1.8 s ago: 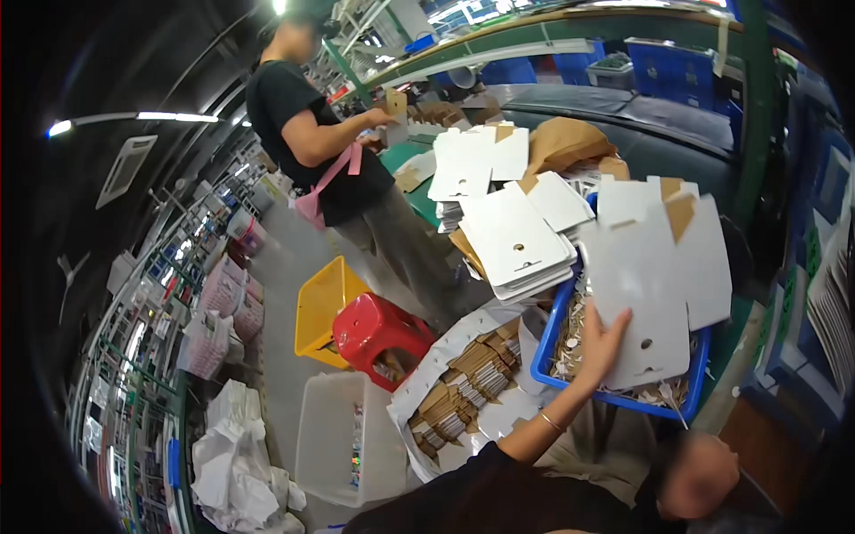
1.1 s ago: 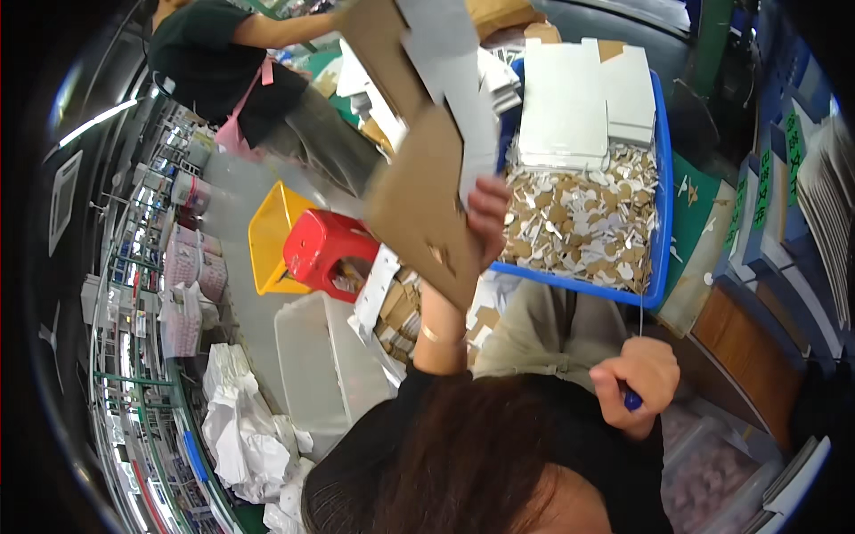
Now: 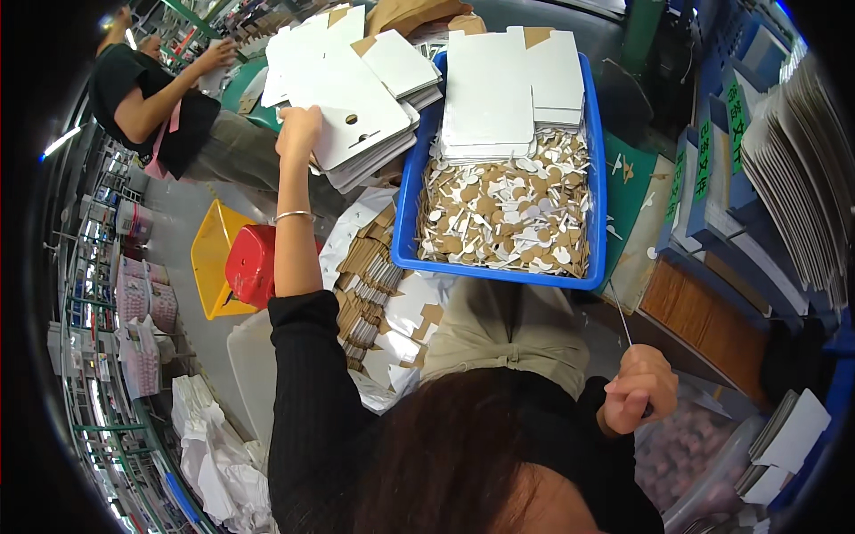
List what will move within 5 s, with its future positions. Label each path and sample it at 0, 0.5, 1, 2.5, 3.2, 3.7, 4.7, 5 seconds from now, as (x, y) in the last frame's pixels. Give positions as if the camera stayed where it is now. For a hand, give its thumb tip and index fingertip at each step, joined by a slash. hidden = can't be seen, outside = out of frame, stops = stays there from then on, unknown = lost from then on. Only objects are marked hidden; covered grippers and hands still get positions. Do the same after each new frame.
blue-handled awl: (631, 347) (624, 356) (615, 349) hidden (653, 247) (656, 242) (663, 231) (666, 253)
bundle of white cardboard blanks: (502, 85) (502, 85) (501, 79) (603, 224) (546, 177) (543, 277) (550, 173) (560, 185)
left hand: (320, 118)/(303, 124) (485, 119)/(460, 125) (483, 111)/(446, 98) (498, 268)/(492, 222) (439, 151)/(444, 85) (471, 105)/(465, 76) (438, 201)/(469, 193) (496, 215)/(475, 203)
right hand: (627, 387)/(608, 390) (616, 398)/(598, 397) (608, 382)/(595, 385) (670, 216)/(672, 195) (626, 240)/(643, 222) (615, 265)/(632, 248) (648, 209)/(662, 187) (645, 226)/(660, 209)

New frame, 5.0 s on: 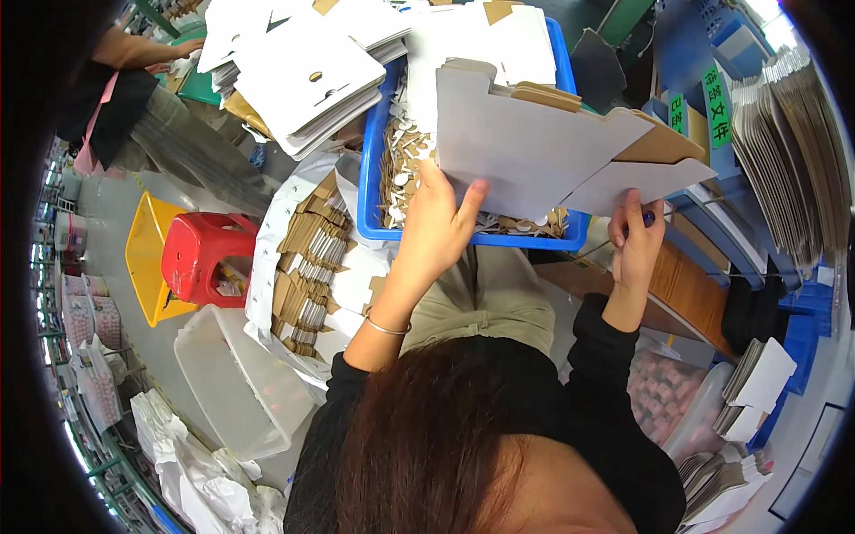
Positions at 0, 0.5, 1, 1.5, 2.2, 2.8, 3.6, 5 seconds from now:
blue-handled awl: (647, 216) (641, 219) (643, 230) (634, 227) (669, 230) (574, 230) (648, 261) (638, 276)
bundle of white cardboard blanks: (548, 147) (535, 150) (546, 148) (538, 156) (499, 120) (501, 125) (492, 126) (501, 128)
left hand: (479, 176)/(449, 164) (479, 195)/(431, 163) (480, 170)/(439, 138) (474, 175)/(453, 136) (469, 132)/(455, 132) (466, 148)/(450, 138) (443, 131)/(440, 132) (465, 137)/(457, 136)
right hand: (628, 190)/(639, 174) (637, 199)/(651, 177) (627, 208)/(640, 184) (623, 202)/(627, 190) (728, 211)/(688, 211) (661, 268)/(611, 285) (730, 367)/(692, 363) (739, 369)/(679, 334)

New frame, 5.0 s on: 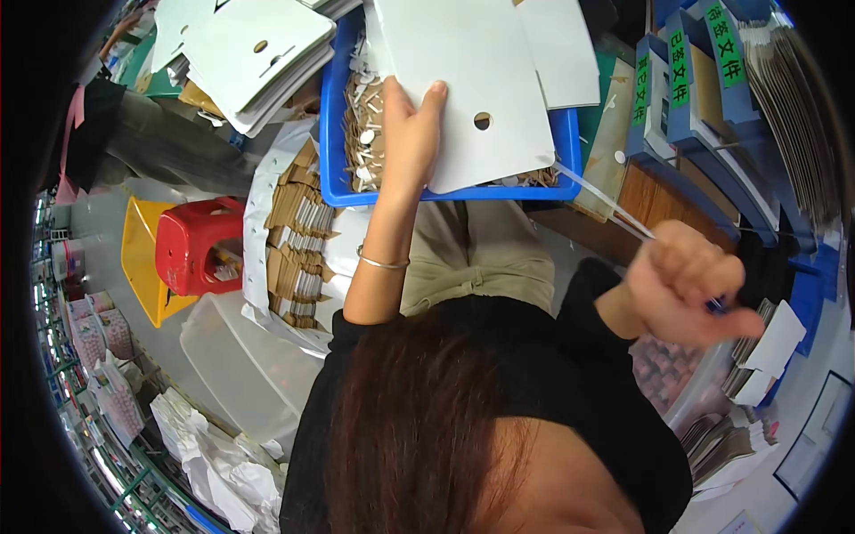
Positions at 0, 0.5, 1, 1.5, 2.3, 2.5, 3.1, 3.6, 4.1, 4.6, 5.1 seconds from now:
blue-handled awl: (644, 232) (557, 195) (600, 227) (574, 183) (544, 172) (619, 257) (649, 272) (634, 238) (622, 231) (621, 262) (688, 183)
bundle of white cardboard blanks: (474, 69) (484, 76) (482, 69) (488, 58) (501, 66) (483, 59) (270, 2) (261, 10) stops
left hand: (432, 82)/(424, 83) (448, 88)/(428, 98) (446, 83)/(421, 94) (458, 66)/(428, 78) (472, 72)/(438, 82) (448, 63)/(425, 70) (224, 26)/(233, 48) outside/(245, 13) (395, 30)/(369, 16) (396, 24)/(370, 13) (369, 91)/(327, 54)
right hand: (758, 351)/(692, 303) (675, 235)/(589, 245) (714, 301)/(625, 292) (685, 225)/(605, 228) (618, 189)/(549, 205) (722, 372)/(642, 343) (623, 251)/(611, 262) (634, 248)/(617, 263) (626, 257)/(613, 272) (601, 245)/(592, 258) (678, 140)/(676, 113)

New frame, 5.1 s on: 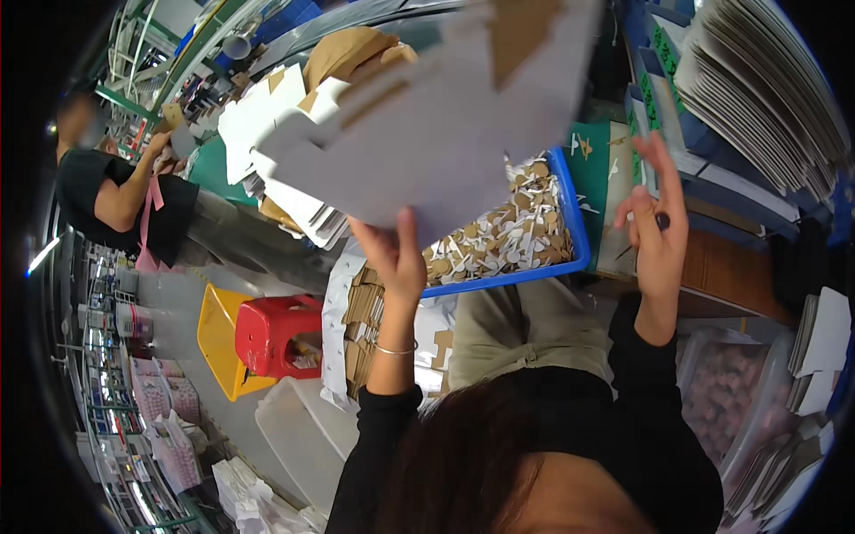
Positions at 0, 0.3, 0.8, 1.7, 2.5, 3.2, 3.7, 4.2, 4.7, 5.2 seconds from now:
blue-handled awl: (660, 220) (623, 217) hidden hidden (653, 253) (652, 236) (627, 235) (597, 235) (562, 235) (527, 235)
bundle of white cardboard blanks: (434, 127) (504, 202) (540, 291) (547, 254) (533, 231) (540, 221) (538, 209) (491, 153) (502, 149) (502, 156)
left hand: (405, 213)/(371, 188) (428, 249)/(431, 222) (437, 140)/(402, 136) (439, 136)/(401, 127) (381, 212)/(364, 187) (417, 258)/(446, 222) (454, 248)/(436, 215) (454, 176)/(439, 159) (473, 166)/(463, 171) (474, 170)/(464, 176)
right hand: (639, 187)/(633, 163) (603, 198)/(599, 192) (642, 252)/(641, 249) (640, 249)/(639, 241) (634, 228)/(639, 201) (636, 213)/(655, 185) (628, 202)/(649, 181) (690, 169)/(674, 164) (641, 241)/(601, 280) (571, 239)/(557, 287)

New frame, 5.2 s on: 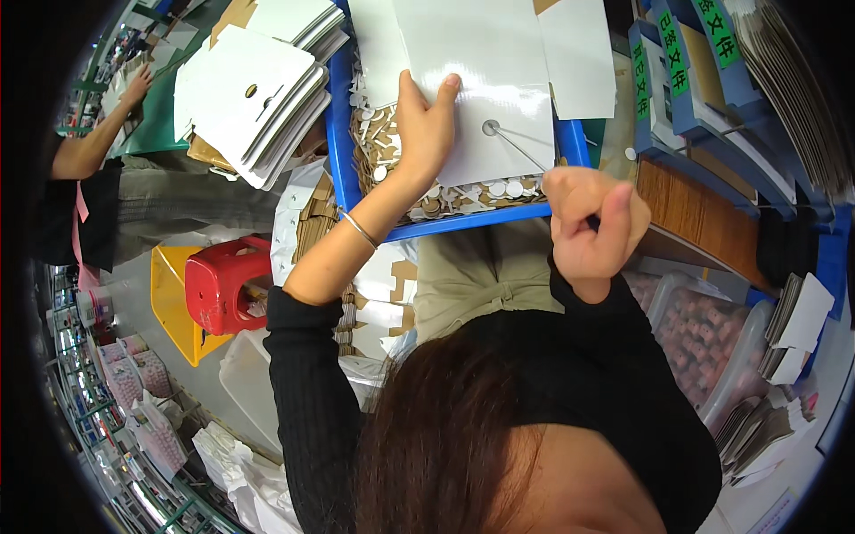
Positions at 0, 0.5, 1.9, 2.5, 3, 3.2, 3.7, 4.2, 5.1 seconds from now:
blue-handled awl: (545, 171) (560, 171) (577, 203) (538, 183) (589, 220) (646, 273) (667, 253) (679, 263) (712, 205)
bundle of white cardboard blanks: (488, 69) (486, 66) (473, 64) (472, 70) (478, 60) (465, 51) (240, 54) (245, 63) (245, 63)
left hand: (453, 83)/(438, 90) (450, 76)/(435, 83) (438, 70)/(423, 68) (445, 70)/(427, 71) (449, 64)/(432, 67) (420, 53)/(408, 57) (199, 77)/(201, 104) (392, 44)/(367, 55) (380, 102)/(329, 76)
right hand: (610, 186)/(576, 241) (625, 181)/(591, 231) (652, 236)/(613, 267) (581, 212)/(565, 246) (647, 265)/(612, 291) (728, 355)/(663, 354) (741, 284)/(693, 309) (743, 299)/(698, 320) (709, 162)/(700, 136)

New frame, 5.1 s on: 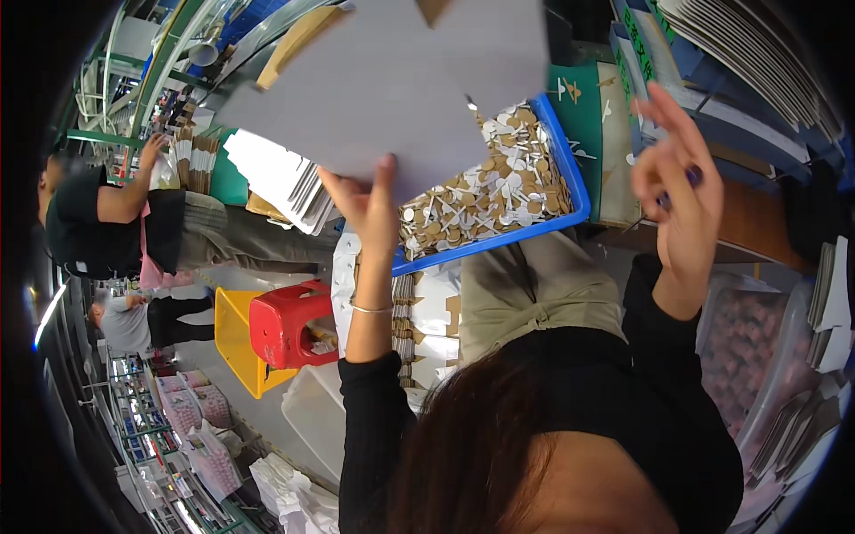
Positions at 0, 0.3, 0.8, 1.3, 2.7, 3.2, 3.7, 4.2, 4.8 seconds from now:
blue-handled awl: (681, 182) (625, 154) (637, 129) (567, 206) (530, 215) (549, 243) (591, 256) (525, 233) (463, 225)
bundle of white cardboard blanks: (394, 93) (484, 146) (487, 111) (483, 112) (500, 117) (468, 107) (288, 123) stops
left hand: (390, 158)/(348, 143) (429, 188)/(396, 154) (430, 158)/(399, 130) (450, 128)/(438, 125) (467, 125)/(449, 125) (435, 119)/(418, 115) (260, 139)/(257, 174) (241, 189)/(254, 205) (261, 195)/(281, 199)
right hand: (664, 139)/(652, 118) (595, 124)/(601, 127) (617, 103)/(618, 103) (669, 232)/(617, 254) (566, 245)/(572, 268) (629, 293)/(595, 301) (679, 281)/(635, 304) (508, 254)/(528, 240) (404, 168)/(397, 146)

